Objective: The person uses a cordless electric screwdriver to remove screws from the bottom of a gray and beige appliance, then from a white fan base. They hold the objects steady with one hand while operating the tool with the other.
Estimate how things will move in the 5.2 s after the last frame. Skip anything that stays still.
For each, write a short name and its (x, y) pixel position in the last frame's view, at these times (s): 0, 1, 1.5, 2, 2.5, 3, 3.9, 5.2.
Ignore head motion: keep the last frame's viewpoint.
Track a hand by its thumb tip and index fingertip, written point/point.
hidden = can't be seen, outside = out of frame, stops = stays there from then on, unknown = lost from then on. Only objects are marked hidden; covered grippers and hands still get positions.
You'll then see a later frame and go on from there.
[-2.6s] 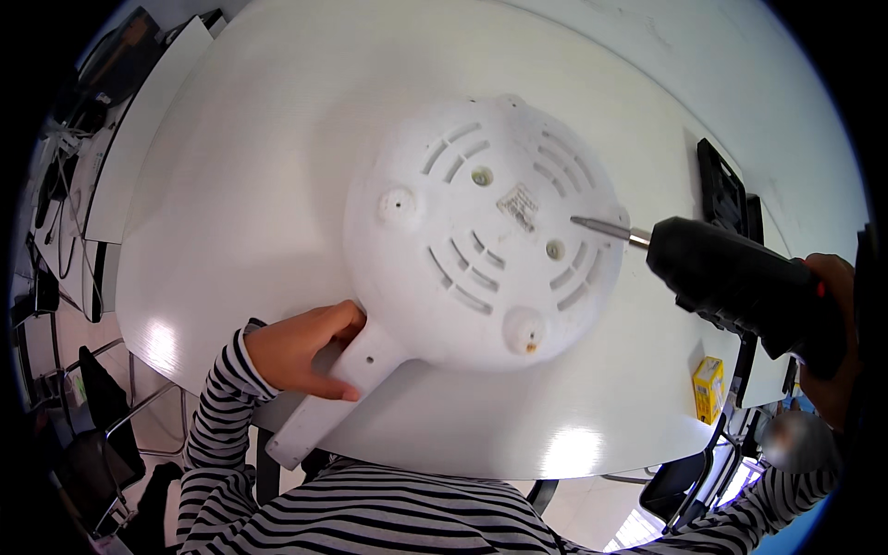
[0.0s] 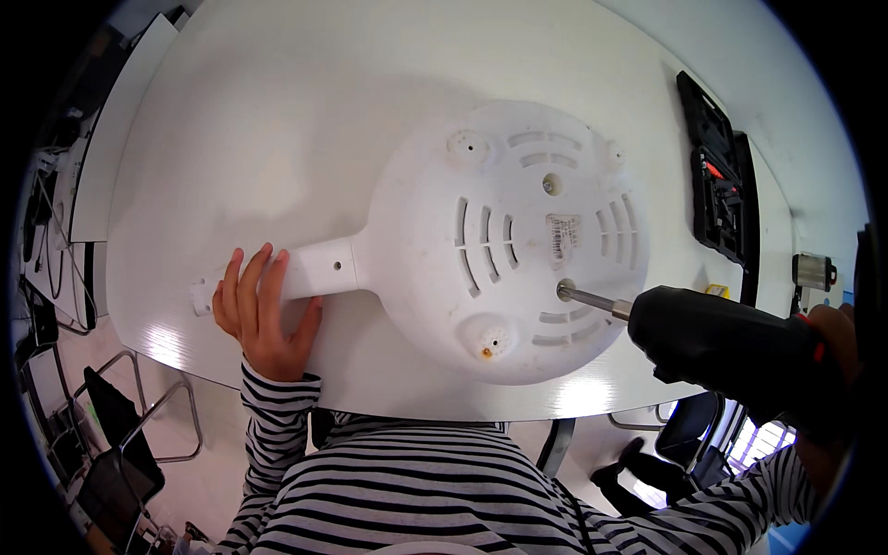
black cordless electric screwdriver: (728, 350) (691, 270) (674, 243) (695, 254) (702, 255) (714, 259) (666, 294) (722, 353)
left hand: (310, 294)/(280, 253) (324, 276)/(313, 286) (330, 278)/(323, 280) (202, 313)/(197, 304) (202, 293)/(196, 276) (198, 293)/(195, 275) (187, 285)/(193, 270) (363, 282)/(340, 233)
right hand: (803, 402)/(813, 321) (651, 312)/(665, 264) (637, 320)/(648, 277) (649, 325)/(655, 272) (655, 320)/(666, 265) (658, 312)/(674, 270) (652, 340)/(664, 300) (798, 405)/(810, 328)

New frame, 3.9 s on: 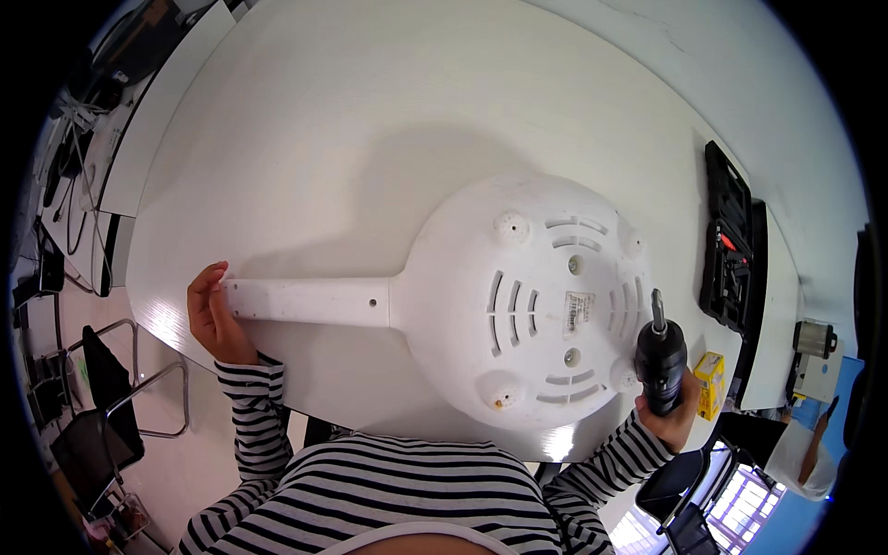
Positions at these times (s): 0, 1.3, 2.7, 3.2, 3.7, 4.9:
black cordless electric screwdriver: (660, 361) (702, 423) hidden hidden hidden (721, 411)
left hand: (211, 285)/(219, 271) (383, 318)/(370, 271) (391, 328)/(374, 270) unknown
right hand: (641, 402)/(658, 366) (768, 476)/(787, 409) unknown

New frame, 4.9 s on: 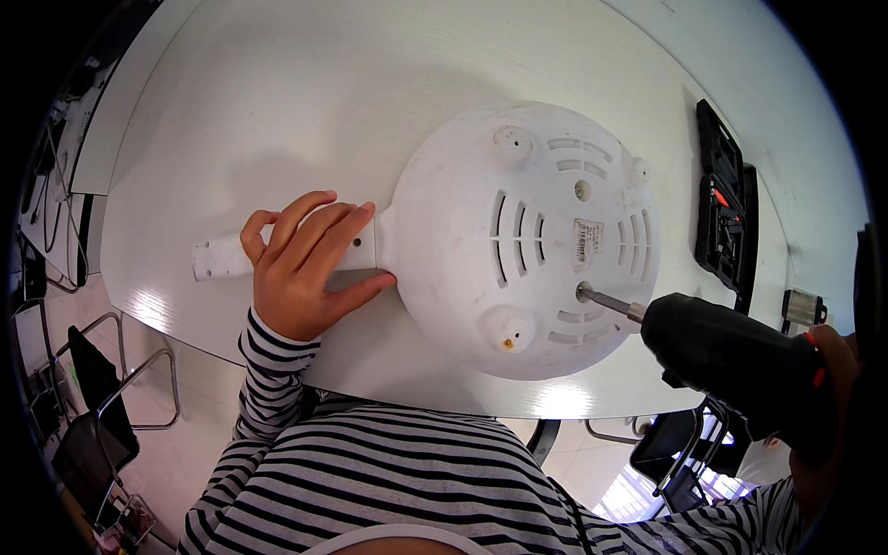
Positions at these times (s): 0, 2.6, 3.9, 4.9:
white electric pan with long handle: hidden (509, 240) (512, 238) (501, 108)
black cordless electric screwdriver: (730, 361) hidden (685, 279) (550, 400)

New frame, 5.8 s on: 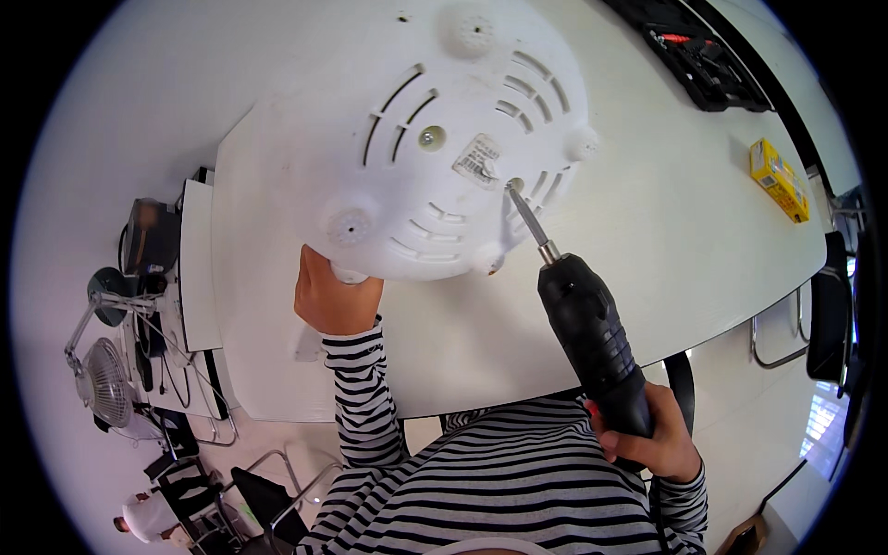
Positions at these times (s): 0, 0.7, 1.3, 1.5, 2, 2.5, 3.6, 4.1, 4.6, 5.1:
black cordless electric screwdriver: (591, 336) (590, 331) (597, 336) (602, 335) (618, 368) (609, 349) (614, 358) stops
left hand: (377, 242)/(324, 220) (374, 242)/(319, 218) (377, 242)/(323, 219) (378, 243)/(325, 220) (383, 243)/(327, 217) (384, 244)/(329, 218) (393, 245)/(328, 228) stops
right hand: (601, 444)/(596, 412) (611, 445)/(589, 412) (618, 453)/(597, 421) (621, 453)/(603, 421) (623, 495)/(614, 451) (618, 471)/(607, 434) (623, 483)/(618, 443) (624, 480)/(616, 439) stops

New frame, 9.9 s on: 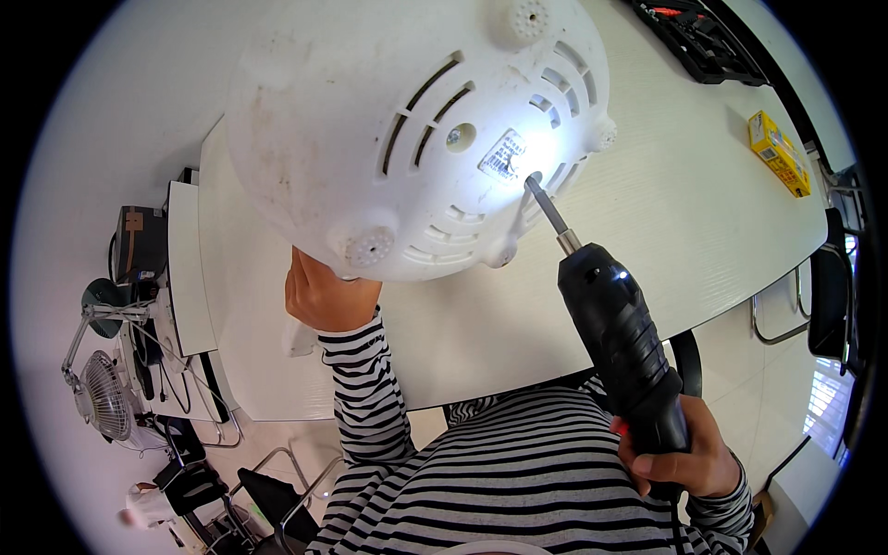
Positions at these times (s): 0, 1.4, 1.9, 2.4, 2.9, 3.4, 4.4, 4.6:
black cordless electric screwdriver: (617, 336) (616, 335) (617, 334) (616, 335) (616, 334) (616, 335) (616, 350) (636, 379)
right hand: (634, 470)/(619, 426) (633, 469)/(618, 426) (633, 469)/(617, 425) (633, 471)/(617, 425) (632, 470)/(616, 425) (631, 470)/(616, 426) (632, 487)/(620, 442) (647, 513)/(631, 443)

